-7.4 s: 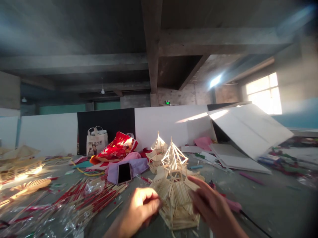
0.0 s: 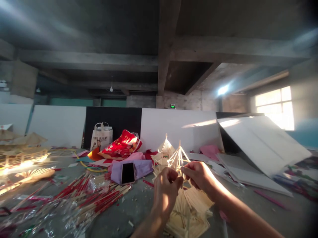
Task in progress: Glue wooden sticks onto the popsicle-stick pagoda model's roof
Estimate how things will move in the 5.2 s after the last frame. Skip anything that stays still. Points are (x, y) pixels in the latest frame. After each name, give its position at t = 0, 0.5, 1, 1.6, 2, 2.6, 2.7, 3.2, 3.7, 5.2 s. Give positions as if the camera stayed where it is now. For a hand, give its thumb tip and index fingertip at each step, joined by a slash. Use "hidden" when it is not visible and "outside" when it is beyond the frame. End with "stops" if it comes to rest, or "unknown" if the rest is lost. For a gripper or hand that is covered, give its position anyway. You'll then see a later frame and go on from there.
short wooden stick: (180, 173) (180, 174) (178, 170) (178, 168) (177, 168) (177, 167) (177, 167) (176, 167) (176, 165) (174, 161)
left hand: (180, 177)/(176, 178) (180, 182)/(183, 192) (177, 180)/(179, 190) (178, 175)/(180, 184) (178, 176)/(181, 184) (179, 174)/(181, 183) (179, 175)/(181, 183) (178, 177)/(179, 178) (173, 169)/(174, 165) (169, 175)/(170, 183)
right hand: (182, 167)/(188, 177) (179, 165)/(185, 174) (188, 162)/(186, 156) (186, 169)/(179, 163) (185, 172)/(178, 168) (185, 171)/(179, 168) (185, 171)/(178, 167) (186, 172)/(179, 170) (186, 172)/(179, 170) (177, 157)/(179, 156)

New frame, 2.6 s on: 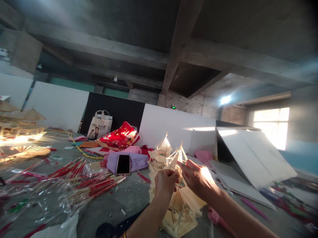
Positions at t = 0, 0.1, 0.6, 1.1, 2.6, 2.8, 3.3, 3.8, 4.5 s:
short wooden stick: (176, 165) (177, 165) (176, 165) (176, 163) (174, 159) (174, 160) (176, 155) (176, 155) (178, 152)
left hand: (177, 172)/(179, 181) (177, 173)/(179, 181) (178, 175)/(178, 176) (173, 166)/(174, 163) (168, 171)/(169, 179) (167, 172)/(168, 178) (176, 165)/(175, 167) (175, 164)/(173, 165) (177, 161)/(174, 162)
right hand: (184, 170)/(178, 166) (184, 170)/(178, 165) (185, 171)/(178, 168) (185, 171)/(178, 168) (179, 156)/(180, 155) (177, 156)/(179, 156) (178, 155)/(179, 155) (189, 159)/(191, 160) (215, 195)/(213, 197)

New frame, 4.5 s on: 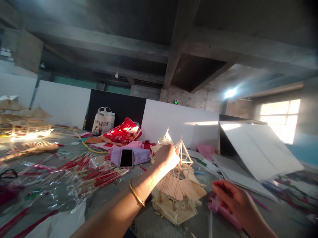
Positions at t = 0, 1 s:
right hand: (213, 186)/(212, 188) (217, 201)/(215, 204)

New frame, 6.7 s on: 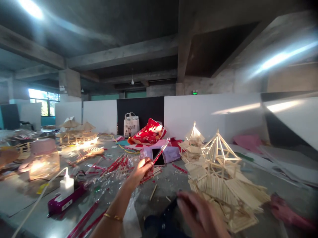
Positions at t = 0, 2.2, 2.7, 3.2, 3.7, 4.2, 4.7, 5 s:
short wooden stick: (154, 192) (154, 192) (155, 193) (171, 174) (184, 194) (187, 199) stops
long wooden stick: (157, 157) hidden (182, 194) (181, 189) (182, 185) (185, 183) stops
left hand: (154, 163)/(153, 166) (148, 190)/(156, 191) (157, 192)/(154, 192) (172, 172)/(173, 172) (187, 190)/(185, 192) (191, 197)/(189, 198) (189, 196)/(189, 198) (188, 197)/(188, 198)

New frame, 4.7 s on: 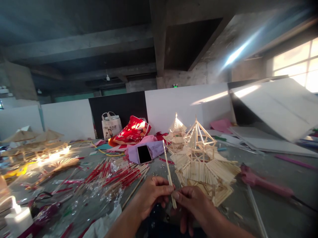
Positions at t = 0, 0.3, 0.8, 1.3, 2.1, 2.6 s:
short wooden stick: (172, 193) (172, 192) (171, 192) (167, 188) (166, 186) (167, 190)
long wooden stick: (169, 175) (169, 174) (169, 175) (164, 171) stops
left hand: (175, 187)/(175, 189) (174, 188)/(175, 189) (174, 188)/(175, 190) (170, 183)/(170, 185) (168, 182)/(168, 183) (169, 184)/(169, 187)
right hand: (172, 192)/(172, 205) (172, 194)/(171, 206) (173, 195)/(171, 206) (172, 196)/(171, 206) (172, 202)/(174, 209) (171, 195)/(171, 208)

